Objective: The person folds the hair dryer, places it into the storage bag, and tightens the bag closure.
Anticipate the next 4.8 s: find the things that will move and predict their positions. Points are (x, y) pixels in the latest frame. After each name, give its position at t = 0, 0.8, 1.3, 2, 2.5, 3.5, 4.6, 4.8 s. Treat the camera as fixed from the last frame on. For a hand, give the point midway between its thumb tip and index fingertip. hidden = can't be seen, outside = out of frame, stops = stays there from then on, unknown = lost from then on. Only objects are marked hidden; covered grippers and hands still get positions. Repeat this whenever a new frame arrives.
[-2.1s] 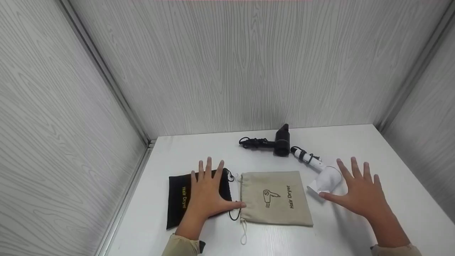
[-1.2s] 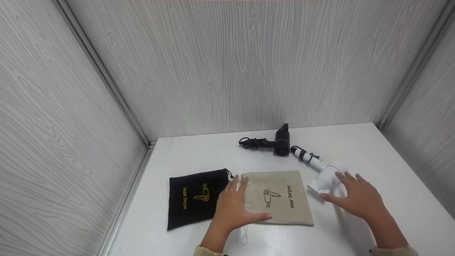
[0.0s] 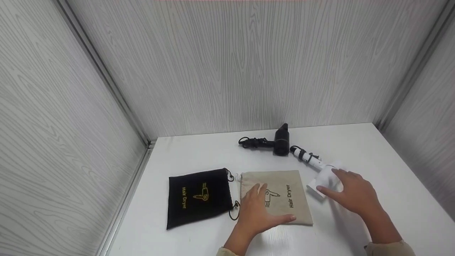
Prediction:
left hand: (276, 194) (289, 199) (295, 199) (306, 201) (310, 199) (310, 198) (312, 194) (312, 194)
right hand: (322, 175) (323, 170) (323, 167) (321, 162) (317, 158) (317, 154) (314, 152) (312, 151)

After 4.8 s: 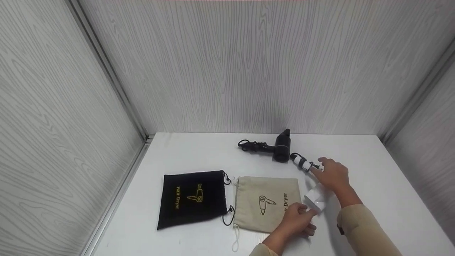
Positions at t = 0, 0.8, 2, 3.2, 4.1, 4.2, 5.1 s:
left hand: (309, 206) (311, 204) (314, 198) (308, 194) (306, 196) (304, 195) (291, 182)

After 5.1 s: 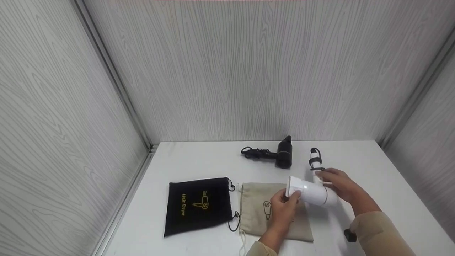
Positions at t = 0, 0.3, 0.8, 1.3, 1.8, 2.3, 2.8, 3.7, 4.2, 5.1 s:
white folding hair dryer: (316, 191) (312, 189) (307, 190) (303, 189) (301, 188) (300, 187) (299, 192) (296, 196) (292, 198) (279, 196)
left hand: (295, 187) (288, 182) (281, 177) (282, 178) (277, 175) (278, 172) (279, 175) (281, 179) (279, 179) (270, 184)
right hand: (316, 169) (315, 167) (311, 169) (309, 165) (306, 164) (307, 163) (305, 173) (301, 188) (296, 191) (286, 187)

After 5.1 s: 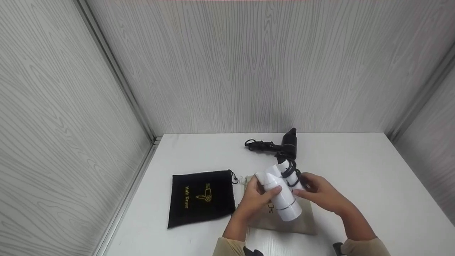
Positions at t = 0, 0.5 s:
white folding hair dryer: (283, 190) (264, 180)
left hand: (273, 178) (253, 172)

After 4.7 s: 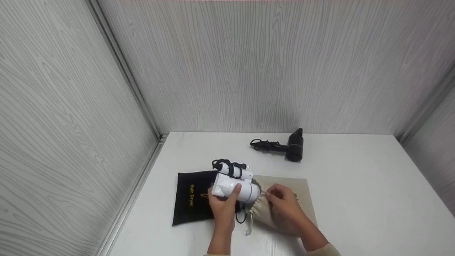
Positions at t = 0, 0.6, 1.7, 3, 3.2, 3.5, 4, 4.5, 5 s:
white folding hair dryer: (236, 182) (240, 184) (242, 188) (248, 191) (249, 192) (249, 193) (251, 192) (254, 193) (257, 195)
beige drawstring bag: (274, 212) (274, 216) (273, 215) (279, 219) (281, 218) stops
left hand: (228, 180) (233, 181) (237, 186) (243, 190) (244, 191) (247, 193) (250, 194) (254, 196) (257, 198)
right hand: (263, 191) (261, 190) (266, 184) (266, 184) (268, 182) (269, 179) (269, 177) (270, 176) (273, 176)

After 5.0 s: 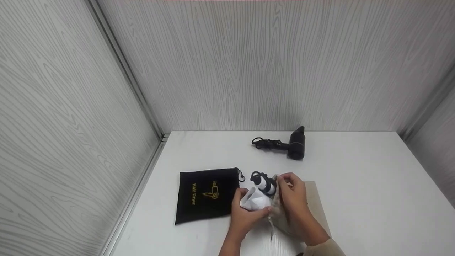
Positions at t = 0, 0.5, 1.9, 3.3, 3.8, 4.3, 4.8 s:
white folding hair dryer: (259, 193) (257, 194) (251, 189) (261, 192) (263, 194) (268, 195) (271, 193)
beige drawstring bag: (284, 215) (286, 212) (283, 229) (280, 222) (277, 223) (273, 215) (272, 210)
left hand: (258, 196) (258, 196) (252, 190) (246, 190) (244, 187) (243, 184) (244, 183)
right hand: (275, 174) (270, 175) (260, 195) (271, 184) (277, 184) (284, 182) (288, 177)

